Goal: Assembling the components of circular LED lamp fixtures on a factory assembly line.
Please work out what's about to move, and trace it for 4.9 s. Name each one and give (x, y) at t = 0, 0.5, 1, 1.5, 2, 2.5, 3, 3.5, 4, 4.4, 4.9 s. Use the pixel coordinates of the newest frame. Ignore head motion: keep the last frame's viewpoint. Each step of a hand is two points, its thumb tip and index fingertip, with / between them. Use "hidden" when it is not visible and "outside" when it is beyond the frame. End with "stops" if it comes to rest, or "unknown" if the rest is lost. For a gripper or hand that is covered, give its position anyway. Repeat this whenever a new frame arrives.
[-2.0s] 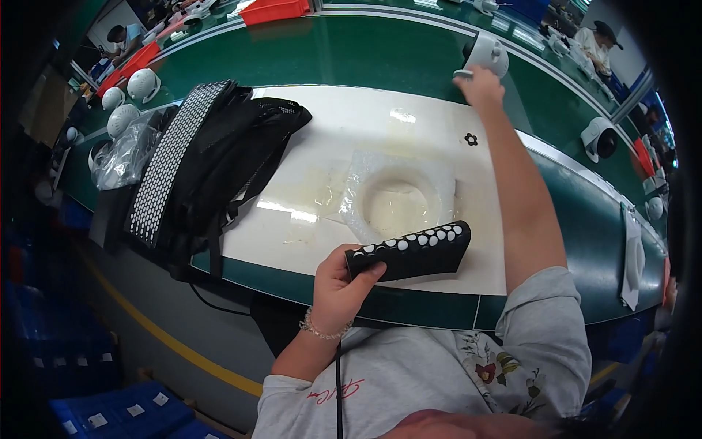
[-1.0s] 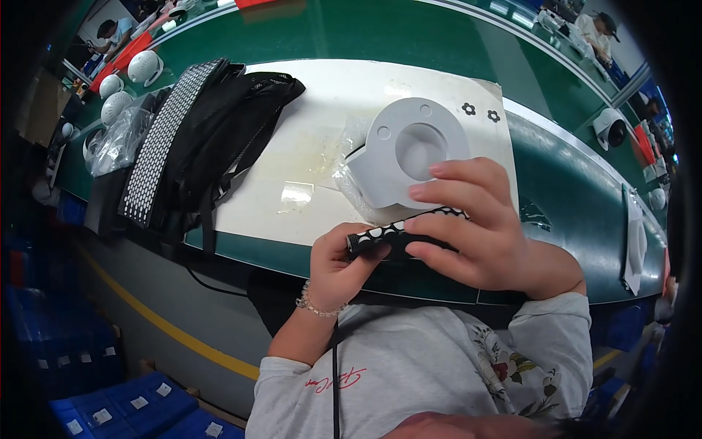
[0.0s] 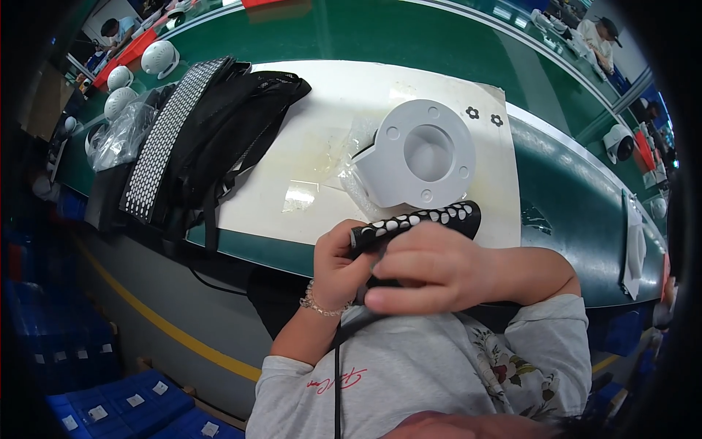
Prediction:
black sheet of adhesive foot pads: (417, 223) (419, 233) (418, 234) (417, 235) (414, 235) (408, 236) (408, 236) (415, 234) stops
right hand: (400, 282)/(381, 291) (447, 113)/(447, 38) (434, 137)/(416, 65) (426, 152)/(395, 115) (439, 200)/(440, 194) (441, 221)/(441, 204) (445, 230)/(449, 224) (476, 183)/(478, 178) (475, 187)/(479, 180) (485, 219)/(479, 177) (451, 147)/(438, 103)

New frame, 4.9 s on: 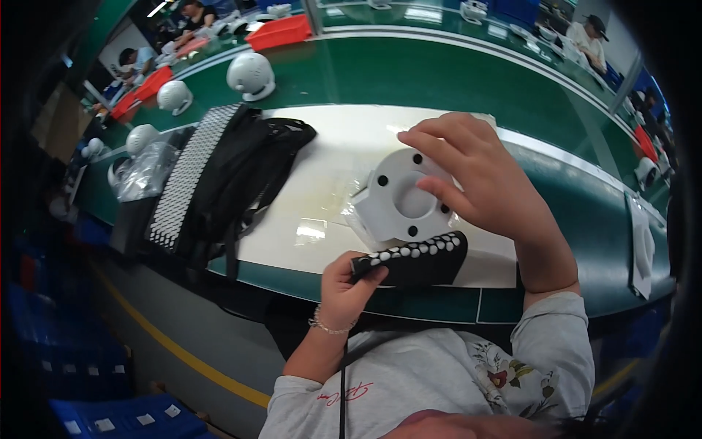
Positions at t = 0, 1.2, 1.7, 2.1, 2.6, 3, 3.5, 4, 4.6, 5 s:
white round lamp fixture with black face: (401, 198) (509, 84) (606, 142) stops
black sheet of adhesive foot pads: (412, 260) (414, 265) (414, 262) (410, 261) (408, 260) (407, 260) (398, 262) (388, 260) (386, 253) (392, 254)
left hand: (382, 269)/(375, 264) (385, 277)/(380, 265) (383, 275)/(377, 265) (381, 273)/(372, 264) (379, 273)/(370, 264) (379, 274)/(367, 266) (364, 275)/(353, 258) (351, 270)/(342, 249) (347, 254)/(338, 235) (359, 265)/(349, 238)
right hand: (430, 183)/(416, 146) (492, 112)/(494, 107) (480, 114)/(479, 107) (462, 119)/(462, 117) (465, 113)/(464, 113) (472, 104)/(465, 106) (462, 106)/(461, 107) (451, 113)/(457, 112) (462, 111)/(464, 115) (460, 113)/(460, 115)

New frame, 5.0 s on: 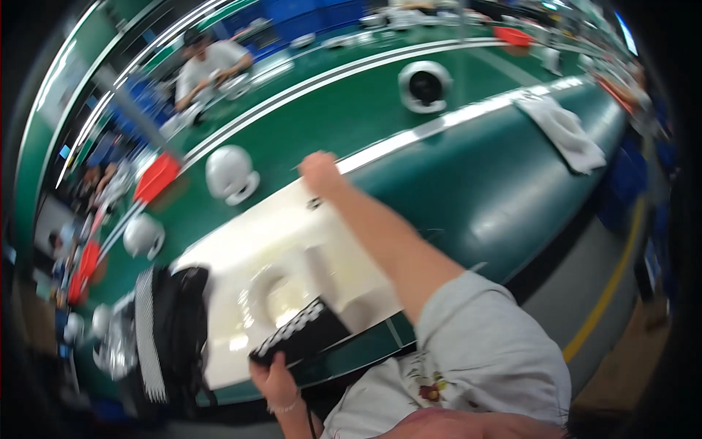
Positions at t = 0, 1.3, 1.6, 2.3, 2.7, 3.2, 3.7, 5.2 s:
white round lamp fixture with black face: (231, 173) (250, 151) (225, 260) (262, 295) stops
black sheet of adhesive foot pads: (301, 333) (310, 334) (303, 333) (289, 346) (278, 358) (297, 343) (300, 344) (305, 336)
left hand: (280, 355)/(261, 340) (296, 354)/(288, 349) (289, 351)/(279, 351) (290, 353)/(287, 354) stops
right hand: (305, 172)/(307, 172) (253, 180)/(256, 168) (219, 210)/(223, 207) (274, 355)/(258, 349) (276, 364)/(261, 365) (279, 344)/(240, 337) (276, 335)/(234, 329) (235, 296)/(204, 282)

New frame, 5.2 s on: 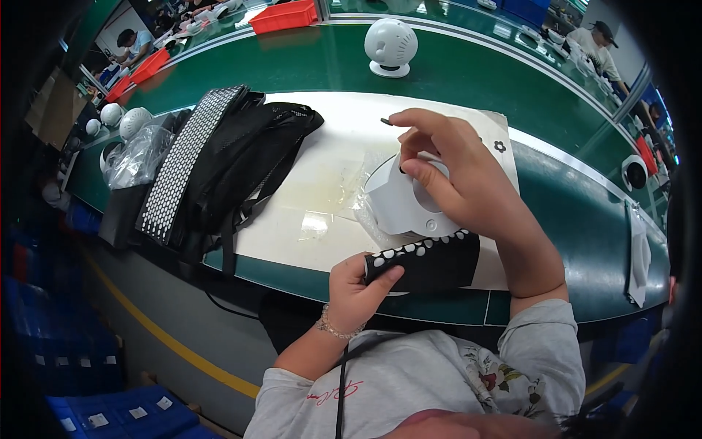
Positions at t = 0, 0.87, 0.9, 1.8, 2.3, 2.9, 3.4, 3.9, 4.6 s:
white round lamp fixture with black face: (404, 198) (404, 198) (404, 198) (404, 198) (404, 198) (404, 198) (404, 198) (432, 193) (461, 52)
black sheet of adhesive foot pads: (424, 261) (417, 265) (417, 265) (393, 261) (424, 259) (423, 262) (423, 262) (425, 261) (427, 271)
left hand: (398, 267)/(390, 270) (398, 267)/(394, 266) (398, 268)/(394, 266) (398, 270)/(396, 266) (397, 268)/(390, 273) (396, 267)/(388, 273) (396, 270)/(392, 270) (396, 267)/(391, 266) (395, 285)/(390, 274)
right hand: (419, 168)/(398, 125) (446, 236)/(446, 225) (445, 238)/(446, 225) (420, 265)/(415, 257) (481, 206)/(483, 204) (469, 229)/(477, 209) (466, 234)/(474, 213) (432, 157)/(421, 130) (449, 86)/(451, 84)

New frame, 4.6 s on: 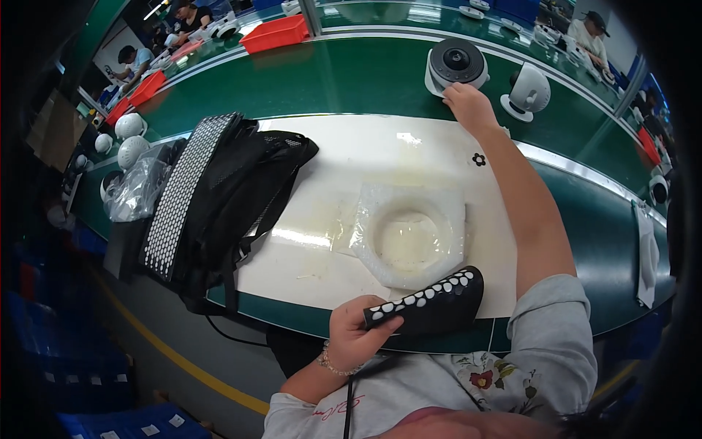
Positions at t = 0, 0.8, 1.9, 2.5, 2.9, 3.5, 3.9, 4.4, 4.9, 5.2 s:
white round lamp fixture with black face: (456, 67) (552, 136) stops
white round lamp fixture with black face: (529, 90) (549, 92) (420, 229) stops
black sheet of adhesive foot pads: (428, 304) (424, 301) (414, 311) (413, 300) (410, 300) (416, 306) (415, 305) (423, 304) stops
left hand: (395, 320)/(390, 309) (394, 319)/(383, 305) (385, 332)/(372, 311) (390, 317)/(371, 299) (392, 318)/(376, 304) (397, 325)/(374, 325) (398, 323)/(374, 324) (398, 329)/(383, 311) (399, 327)/(387, 312) (399, 323)/(388, 314)
right hand: (446, 100)/(448, 97) (530, 118)/(534, 111) (459, 313)/(472, 281) (470, 294)/(481, 281) (465, 287)/(473, 284) (463, 300)/(478, 285) (461, 293)/(477, 296) (477, 198)/(508, 132) (466, 205)/(460, 175) (465, 211)/(454, 154)

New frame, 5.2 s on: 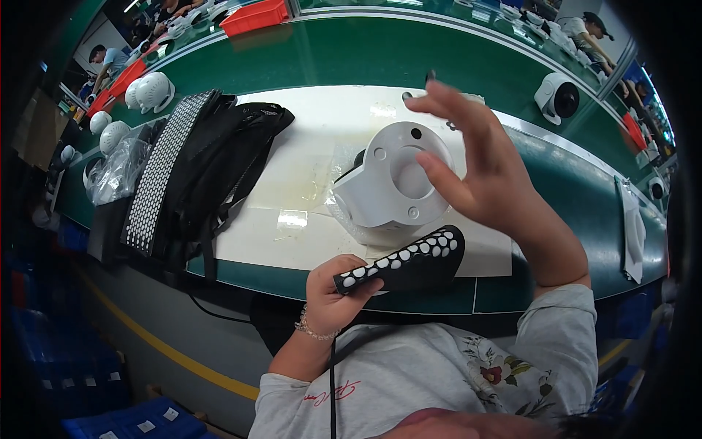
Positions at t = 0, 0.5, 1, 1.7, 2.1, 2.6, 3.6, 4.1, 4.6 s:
white round lamp fixture with black face: (389, 181) (389, 181) (389, 181) (389, 181) (389, 181) (389, 181) (389, 181) (398, 188) (455, 45)
right hand: (438, 158)/(421, 96) (399, 153)/(382, 91) (428, 220)/(430, 211) (428, 221)/(421, 211) (434, 252)/(429, 231) (454, 211)/(456, 205) (468, 194)/(461, 167) (416, 144)/(399, 127) (453, 70)/(453, 67)

